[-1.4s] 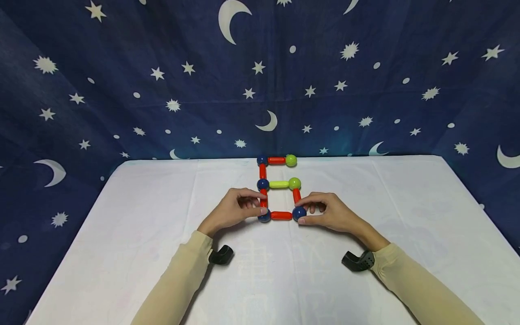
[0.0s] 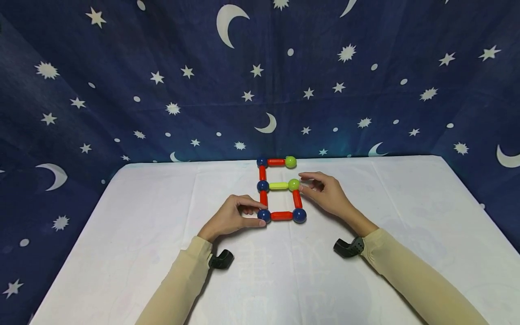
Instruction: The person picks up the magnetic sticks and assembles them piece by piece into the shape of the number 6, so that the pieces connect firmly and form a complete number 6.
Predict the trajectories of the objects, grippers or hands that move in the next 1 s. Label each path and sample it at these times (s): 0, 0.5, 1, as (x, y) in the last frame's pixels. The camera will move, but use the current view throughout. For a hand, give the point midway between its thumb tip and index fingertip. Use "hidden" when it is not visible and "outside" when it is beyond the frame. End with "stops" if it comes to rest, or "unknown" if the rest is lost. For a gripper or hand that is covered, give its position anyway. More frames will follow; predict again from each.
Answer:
right hand: (301, 184) (300, 184) (301, 215)

